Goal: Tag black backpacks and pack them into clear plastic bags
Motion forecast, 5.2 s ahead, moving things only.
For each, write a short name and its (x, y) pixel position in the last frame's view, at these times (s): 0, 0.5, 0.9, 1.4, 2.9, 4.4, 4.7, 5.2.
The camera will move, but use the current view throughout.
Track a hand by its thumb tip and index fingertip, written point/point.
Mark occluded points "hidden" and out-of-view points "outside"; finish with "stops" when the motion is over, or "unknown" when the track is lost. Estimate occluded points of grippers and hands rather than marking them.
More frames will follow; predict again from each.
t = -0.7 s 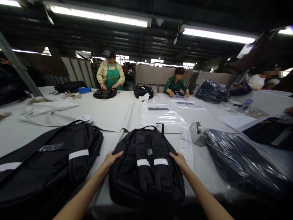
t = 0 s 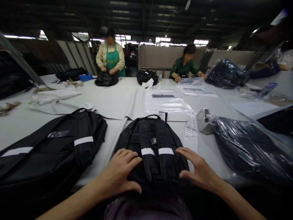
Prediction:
black backpack with white strap bands: (150, 152) (150, 136) (149, 135) (147, 131) (146, 139) (149, 147) (149, 150) (147, 136)
left hand: (141, 185)/(143, 160) (142, 161)/(140, 157) (154, 181)/(162, 170) (155, 177)/(161, 161) (128, 167)/(141, 161) (140, 172)/(148, 170) (139, 172)/(149, 170) unknown
right hand: (178, 173)/(175, 154) (178, 162)/(174, 157) (169, 157)/(170, 158) (170, 148)/(167, 148) (172, 172)/(164, 163) (170, 177)/(164, 165) (171, 180)/(164, 167) unknown

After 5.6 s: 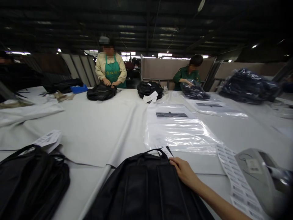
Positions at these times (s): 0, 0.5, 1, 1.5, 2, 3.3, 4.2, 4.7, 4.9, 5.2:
black backpack with white strap bands: (149, 194) (148, 190) (151, 184) (150, 179) (150, 175) (150, 175) (146, 189) (147, 189) (141, 192) (145, 190)
bunch of paper hang tags: (167, 152) (162, 146) (165, 150) (154, 145) (155, 133) (156, 141) (169, 183) (123, 178) (146, 184) (155, 177)
right hand: (171, 161)/(168, 160) (171, 164)/(167, 161) (171, 153)/(169, 155) (163, 152)/(155, 142) (167, 144)/(160, 130) (174, 140)/(172, 142) (170, 178)/(170, 181) (142, 178)/(145, 189) (145, 183)/(154, 195) (172, 153)/(175, 161)

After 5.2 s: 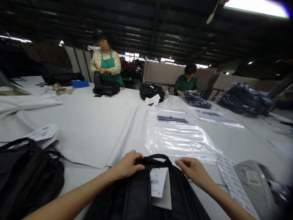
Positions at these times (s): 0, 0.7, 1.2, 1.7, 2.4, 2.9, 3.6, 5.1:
bunch of paper hang tags: (160, 186) (160, 186) (151, 169) (160, 180) (170, 178) (163, 187) (169, 188) (162, 196)
left hand: (143, 167)/(144, 160) (164, 156)/(163, 146) (150, 157)/(149, 160) unknown
right hand: (177, 159)/(179, 167) (167, 159)/(168, 167) (169, 160)/(167, 163) (160, 159)/(155, 147) (169, 171)/(164, 169) (166, 160)/(163, 153) (174, 181)/(173, 185) (169, 169)/(165, 165)

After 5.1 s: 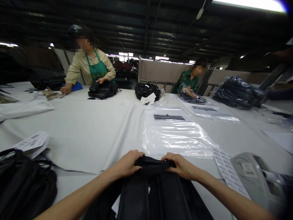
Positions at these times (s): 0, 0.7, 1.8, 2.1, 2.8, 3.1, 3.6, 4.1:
black backpack with white strap bands: (149, 196) (151, 200) (152, 198) (150, 197) (149, 197) (149, 199) (149, 201) (147, 206)
left hand: (139, 167)/(145, 158) (150, 177)/(149, 172) (141, 179)/(137, 180) (129, 198)/(133, 197) (134, 183)/(133, 186) (133, 172)/(130, 179) (133, 164)/(131, 164) (133, 160)/(131, 161)
right hand: (166, 168)/(162, 164) (170, 174)/(171, 179) (175, 180)/(174, 181) (184, 198)/(179, 195) (178, 186)/(176, 185) (177, 182)/(178, 189) (174, 166)/(176, 165) (169, 186)/(164, 170)

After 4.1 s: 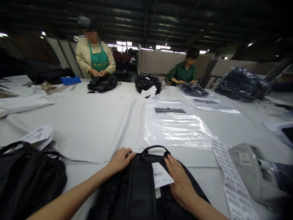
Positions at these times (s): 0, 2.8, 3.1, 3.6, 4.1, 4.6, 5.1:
black backpack with white strap bands: (149, 193) (149, 176) (157, 173) (157, 168) (161, 163) stops
left hand: (135, 152)/(133, 154) (148, 169)/(142, 151) (151, 159)/(153, 149) (154, 143)/(152, 152) (168, 129)/(163, 123) (169, 125)/(166, 121) (138, 124)/(142, 125)
right hand: (170, 176)/(165, 161) (169, 158)/(166, 145) (181, 135)/(177, 133) (172, 133)/(172, 132) (171, 125)/(172, 129) (170, 120)/(171, 125) (200, 132)/(200, 134)

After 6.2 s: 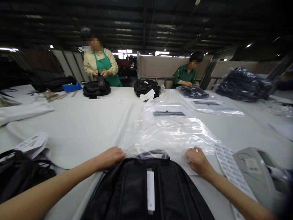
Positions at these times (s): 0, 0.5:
left hand: (125, 157)/(122, 159) (123, 164)/(118, 173)
right hand: (186, 155)/(188, 158) (191, 171)/(199, 185)

